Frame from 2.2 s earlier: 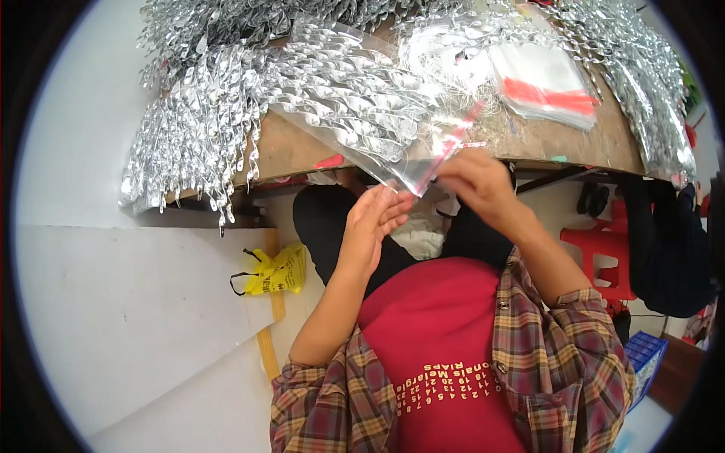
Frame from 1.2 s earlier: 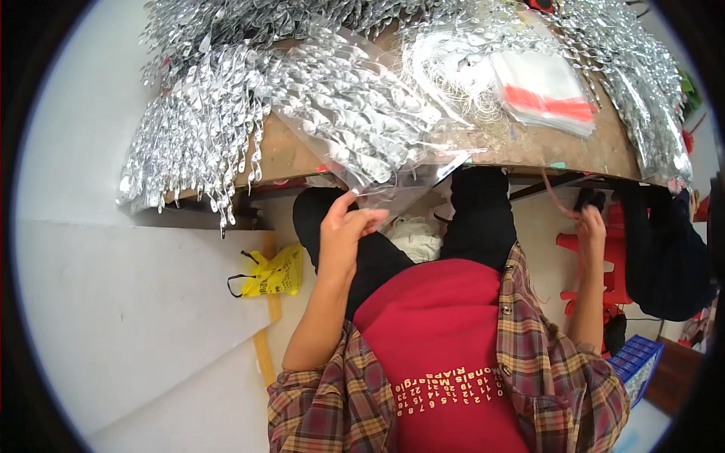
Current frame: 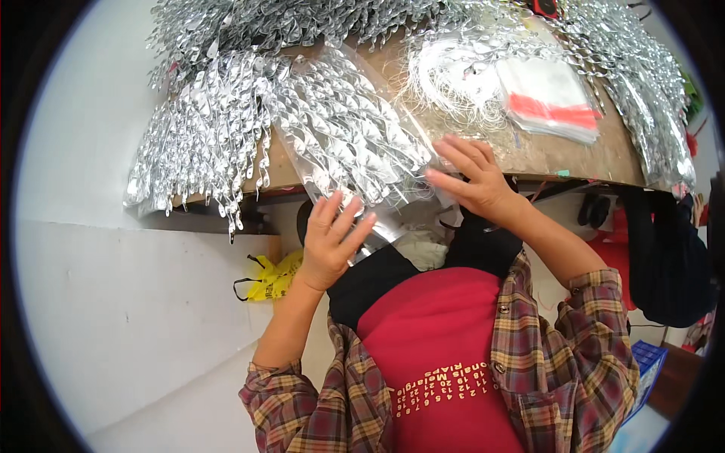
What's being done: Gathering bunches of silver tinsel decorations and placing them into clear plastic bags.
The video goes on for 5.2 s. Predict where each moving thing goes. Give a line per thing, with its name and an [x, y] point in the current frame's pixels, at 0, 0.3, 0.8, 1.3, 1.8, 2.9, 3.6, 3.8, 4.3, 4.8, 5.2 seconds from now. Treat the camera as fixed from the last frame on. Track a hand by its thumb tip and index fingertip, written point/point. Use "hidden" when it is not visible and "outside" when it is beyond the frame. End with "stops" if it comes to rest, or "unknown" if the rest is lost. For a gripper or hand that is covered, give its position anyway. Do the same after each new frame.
clear plastic bag filled with silver tinsel: [353, 134] [351, 135] [347, 124] [347, 127] [348, 113] [349, 117] [346, 145] [317, 155] [135, 139] [140, 154] [135, 160]
thin red adhesive backing strip: hidden hidden hidden hidden hidden hidden hidden [481, 216] [429, 188] hidden hidden
left hand: [356, 229]/[370, 214] [354, 230]/[358, 217] [336, 188]/[322, 182] [325, 199]/[323, 195] [367, 195]/[344, 163] [358, 209]/[327, 171] [343, 208]/[333, 188] [294, 245]/[280, 213] [107, 197]/[112, 189] [116, 190]/[114, 202] [149, 152]/[141, 142]
right hand: [452, 188]/[433, 169] [447, 178]/[435, 173] [414, 154]/[409, 136] [426, 139]/[425, 105] [382, 187]/[368, 152] [411, 182]/[400, 145] [483, 187]/[476, 169] [497, 182]/[490, 166] [520, 180]/[514, 168] [506, 185]/[497, 176] [483, 185]/[473, 175]

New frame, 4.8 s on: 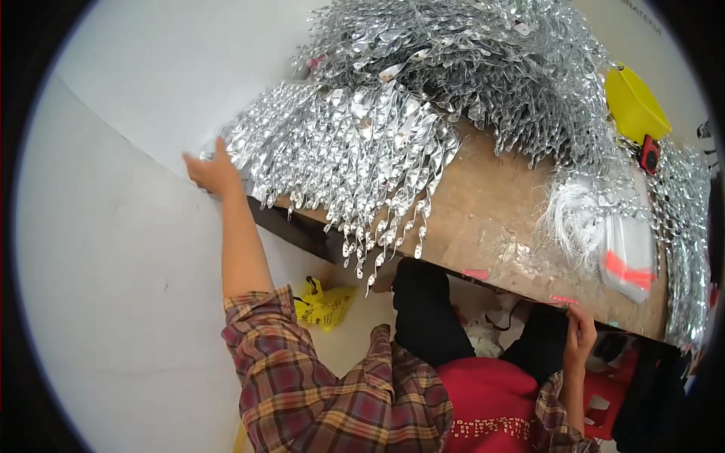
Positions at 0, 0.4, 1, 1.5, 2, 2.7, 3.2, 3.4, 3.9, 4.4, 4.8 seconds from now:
bunch of silver twisted tinsel strands: hidden hidden hidden hidden hidden [422, 186] [464, 204] [466, 209] [462, 201] [465, 206] [472, 207]
left hand: [208, 145]/[198, 156] [266, 130]/[261, 115] [507, 290]/[521, 275] [391, 252]/[385, 234] [364, 229]/[329, 217] [418, 231]/[410, 211] [425, 245]/[423, 227] [435, 247]/[432, 228] [472, 265]/[474, 248] [463, 266]/[464, 253] [471, 275]/[472, 265]
right hand: [575, 318]/[573, 310] [562, 315]/[561, 306] [531, 332]/[528, 325] [582, 268]/[580, 260] [464, 235]/[458, 226] [440, 197]/[424, 183] [512, 224]/[509, 212] [499, 246]/[499, 234] [481, 222]/[480, 214] [495, 225]/[496, 219] [500, 225]/[499, 217]

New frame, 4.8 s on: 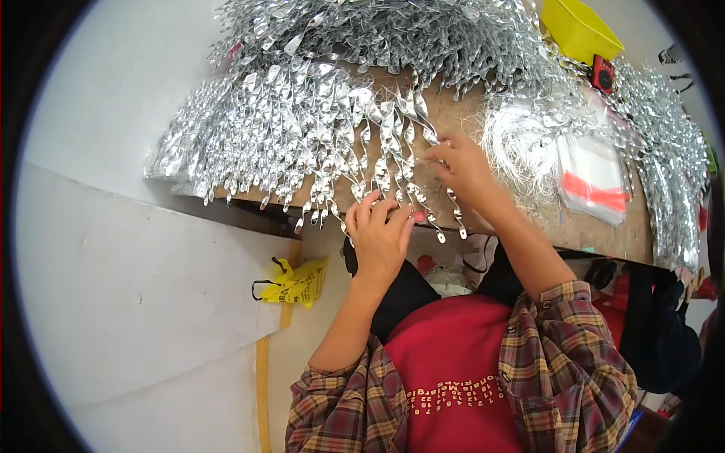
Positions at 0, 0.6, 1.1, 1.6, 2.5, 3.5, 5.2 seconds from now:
bunch of silver twisted tinsel strands: [397, 153] [400, 150] [400, 151] [400, 157] [424, 158] [435, 161] [432, 154]
left hand: [409, 222]/[408, 211] [401, 218]/[401, 206] [385, 216]/[385, 199] [369, 212]/[367, 194] [350, 183]/[349, 160] [384, 200]/[376, 185] [375, 216]/[360, 196]
right hand: [433, 165]/[430, 157] [412, 179]/[411, 161] [405, 179]/[404, 165] [398, 180]/[385, 175] [413, 170]/[394, 166] [432, 182]/[419, 171] [416, 172]/[426, 136]

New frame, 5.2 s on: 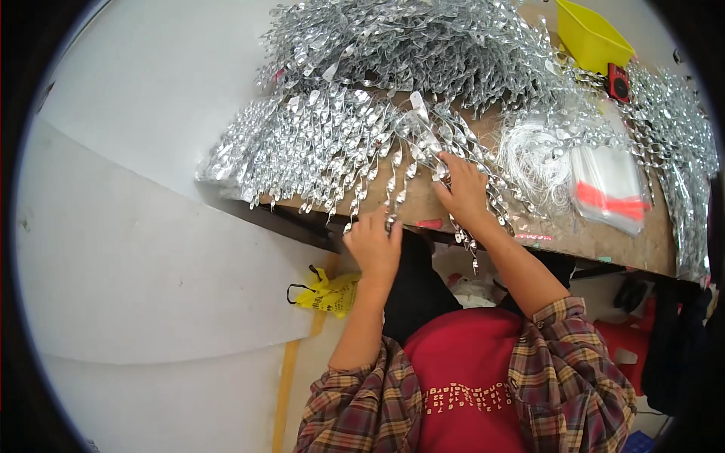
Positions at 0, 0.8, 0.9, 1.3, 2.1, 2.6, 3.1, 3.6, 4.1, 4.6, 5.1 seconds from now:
bunch of silver twisted tinsel strands: [451, 170] [442, 178] [445, 177] [445, 179] [450, 174] [445, 174] [453, 170] [385, 166] [443, 170] [455, 181] [470, 186]
left hand: [399, 225]/[386, 207] [435, 237]/[427, 217] [427, 235]/[421, 224] [389, 224]/[377, 213] [416, 208]/[401, 186] [419, 162]/[415, 162] [434, 154]/[433, 148] [366, 148]/[372, 142] [428, 152]/[425, 144] [445, 183]/[428, 167] [367, 178]/[366, 162]
right hand: [437, 186]/[445, 153] [419, 204]/[427, 152] [421, 205]/[429, 154] [423, 202]/[427, 156] [435, 192]/[442, 151] [456, 155]/[462, 143] [447, 161]/[460, 142] [367, 166]/[393, 129] [435, 174]/[452, 137] [426, 168]/[438, 114] [445, 161]/[426, 122]

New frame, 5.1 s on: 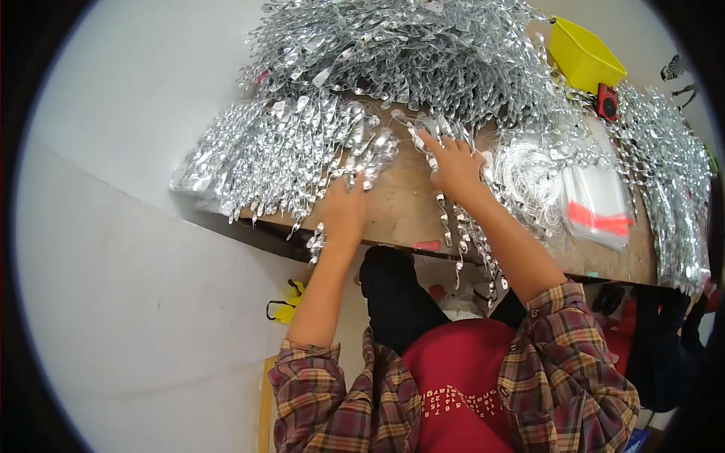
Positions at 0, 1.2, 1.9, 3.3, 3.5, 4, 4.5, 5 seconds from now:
bunch of silver twisted tinsel strands: [467, 204] [465, 196] [461, 210] [502, 145] [505, 138] [469, 201] [464, 209] [464, 211]
left hand: [361, 191]/[361, 174] [443, 181]/[428, 169] [462, 205]/[432, 175] [503, 204]/[498, 172] [509, 199]/[493, 156] [483, 223]/[461, 184] [458, 219]/[433, 189] [452, 223]/[431, 196]
right hand: [443, 177]/[425, 136] [477, 177]/[488, 170] [463, 189]/[463, 173] [500, 199]/[506, 153] [513, 177]/[506, 146] [482, 196]/[487, 175] [478, 208]/[486, 181] [494, 224]/[499, 201]

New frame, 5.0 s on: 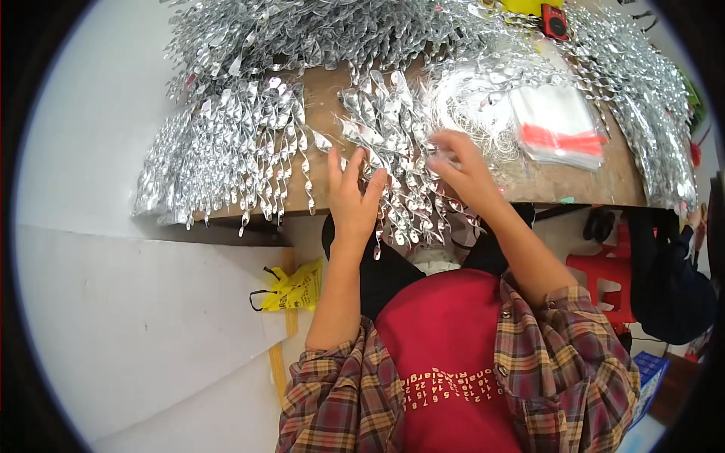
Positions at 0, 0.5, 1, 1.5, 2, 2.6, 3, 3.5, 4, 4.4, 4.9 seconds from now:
empty clear plastic bag with red strip: hidden hidden hidden hidden [555, 120] [555, 120] [557, 124] [571, 123] [524, 180] [528, 204] [516, 190]
left hand: [385, 173]/[359, 152] [359, 171]/[351, 154] [387, 176]/[355, 151] [398, 177]/[377, 143] [410, 181]/[377, 141] [374, 170]/[358, 147] [357, 169]/[344, 140] [425, 173]/[417, 139] [499, 207]/[505, 197] [489, 212]/[513, 214] [490, 218]/[497, 214]
right hand: [433, 164]/[435, 139] [443, 205]/[444, 189] [439, 169]/[442, 149] [403, 159]/[403, 133] [408, 153]/[405, 127] [485, 133]/[486, 115] [557, 128]/[561, 123] [591, 102]/[589, 106] [522, 205]/[511, 197] [503, 226]/[507, 218] [503, 237]/[508, 225]

